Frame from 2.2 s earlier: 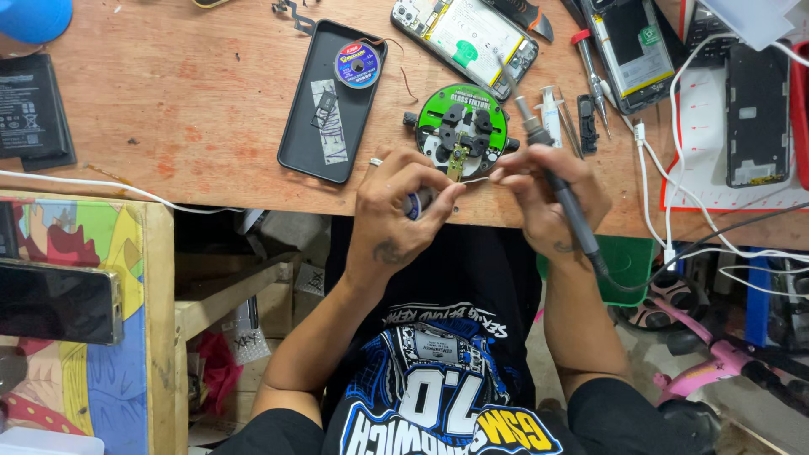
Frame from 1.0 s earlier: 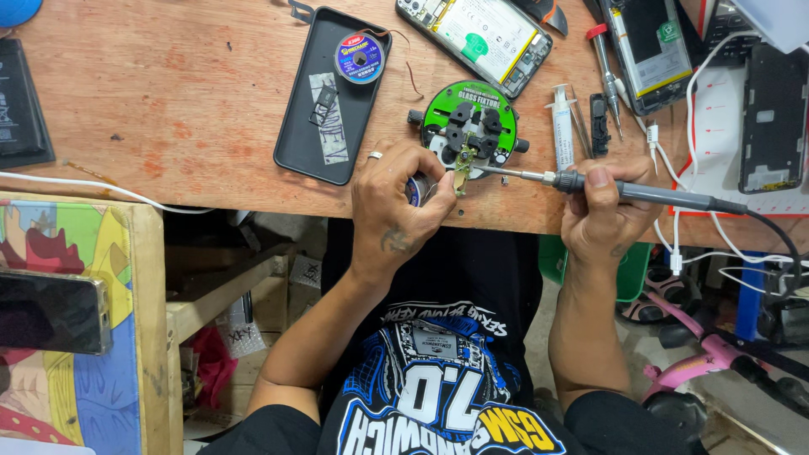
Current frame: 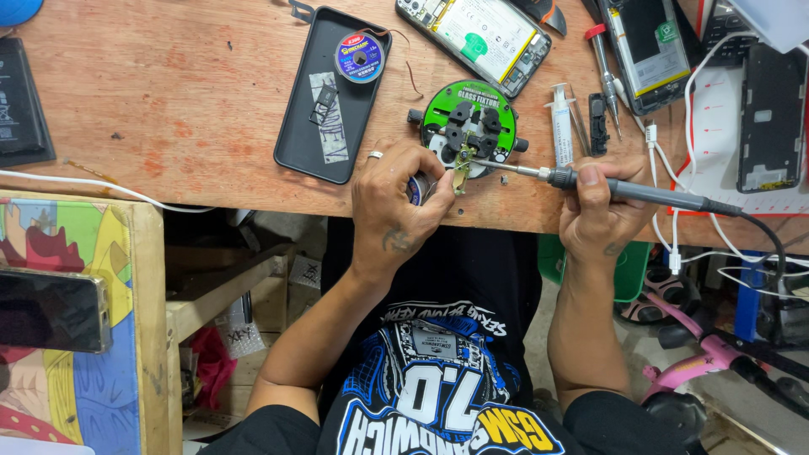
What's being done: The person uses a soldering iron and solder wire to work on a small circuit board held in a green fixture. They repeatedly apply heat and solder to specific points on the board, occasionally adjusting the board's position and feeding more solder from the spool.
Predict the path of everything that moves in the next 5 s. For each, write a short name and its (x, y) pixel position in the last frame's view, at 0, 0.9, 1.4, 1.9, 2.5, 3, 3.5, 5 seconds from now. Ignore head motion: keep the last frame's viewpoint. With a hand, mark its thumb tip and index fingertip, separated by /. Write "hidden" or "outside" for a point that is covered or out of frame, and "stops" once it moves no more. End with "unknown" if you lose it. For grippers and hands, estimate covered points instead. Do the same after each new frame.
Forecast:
grey soldering iron: (600, 185) (597, 186) (597, 185) (598, 183) (599, 182) (599, 183) (598, 186) (588, 212)
right hand: (587, 170)/(601, 174) (582, 170)/(597, 176) (583, 169)/(597, 174) (583, 166)/(598, 172) (584, 165)/(599, 171) (584, 165)/(599, 172) (581, 171)/(601, 174) (569, 194)/(592, 191)

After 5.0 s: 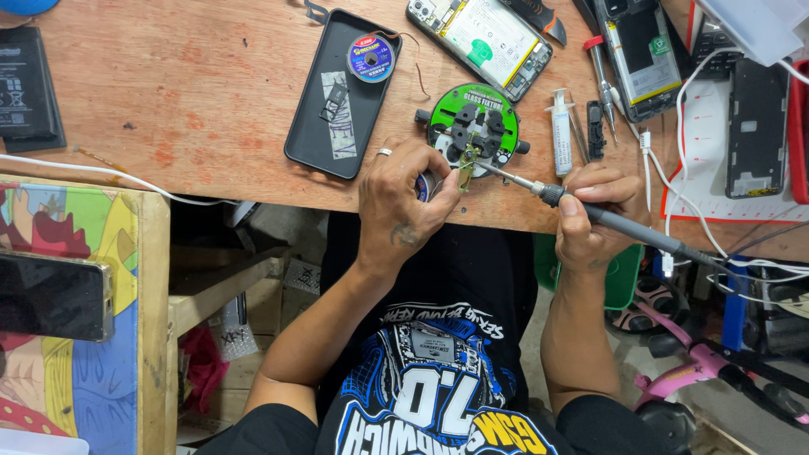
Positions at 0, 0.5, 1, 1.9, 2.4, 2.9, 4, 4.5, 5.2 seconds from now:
grey soldering iron: (588, 212) (599, 206) (756, 239) (704, 266) (621, 206) (605, 191) (594, 192) (592, 197) (592, 201)
right hand: (570, 195)/(592, 192) (589, 194)/(606, 190) (770, 256)/(747, 227) (681, 242)/(673, 231) (607, 191)/(614, 193) (588, 174)/(593, 181) (572, 179)/(587, 181) (568, 183)/(585, 184) (564, 187)/(584, 184)

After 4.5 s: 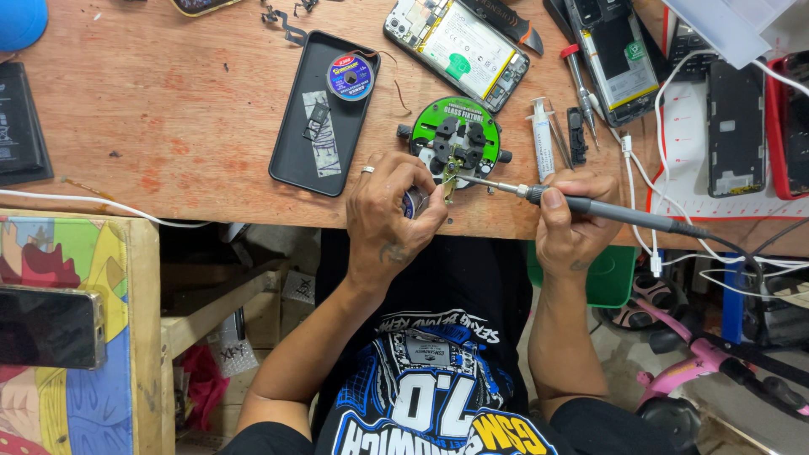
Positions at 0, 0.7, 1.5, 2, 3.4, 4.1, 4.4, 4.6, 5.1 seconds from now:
grey soldering iron: (575, 203) (574, 207) (573, 202) (588, 198) (582, 191) (582, 189) (583, 185) (586, 176) (584, 173)
small blue solder wire spool: (412, 202) (413, 202) (396, 199) (395, 200) (403, 205) stops
left hand: (440, 192)/(426, 194) (442, 192)/(428, 194) (427, 180)/(416, 182) (426, 181)/(413, 185) (434, 192)/(419, 197) stops
right hand: (551, 190)/(568, 191) (547, 195)/(566, 191) (548, 192)/(566, 188) (562, 188)/(581, 181) (557, 184)/(576, 174) (557, 182)/(575, 174) (557, 175)/(574, 170) (561, 169)/(575, 165) (561, 167)/(575, 162)

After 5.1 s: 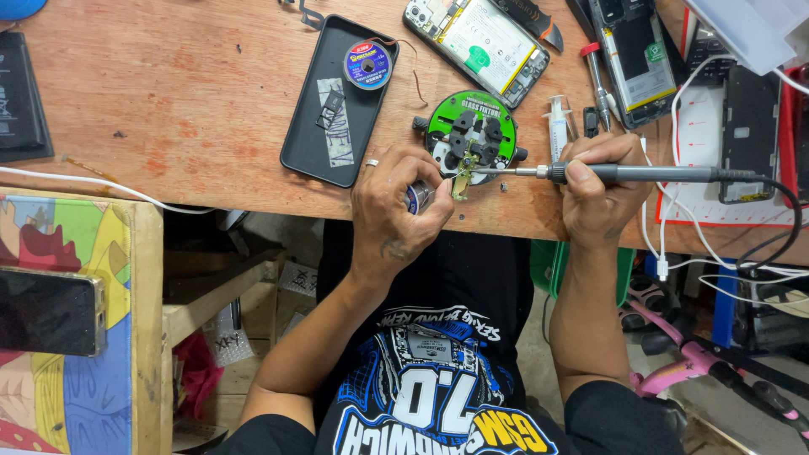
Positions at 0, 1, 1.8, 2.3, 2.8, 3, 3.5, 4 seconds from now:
grey soldering iron: (600, 172) (600, 172) (601, 174) (632, 181) (663, 193) (660, 194) (593, 197) (598, 188)
small blue solder wire spool: (416, 198) (417, 199) (416, 199) (401, 193) (382, 180) (382, 171) (390, 167) (390, 167)
black phone case: (338, 101) (338, 101) (338, 101) (335, 99) (330, 89) stops
left hand: (447, 184)/(432, 190) (447, 184)/(432, 190) (448, 185)/(432, 191) (433, 167)/(421, 175) (414, 155)/(400, 159) (418, 152)/(400, 149) (439, 177)/(431, 169) (450, 182)/(449, 183)
right hand: (577, 165)/(591, 160) (575, 162)/(591, 160) (576, 163)/(591, 162) (617, 169)/(632, 166) (651, 180)/(661, 178) (642, 181)/(656, 176) (575, 183)/(590, 179) (590, 176)/(596, 176)

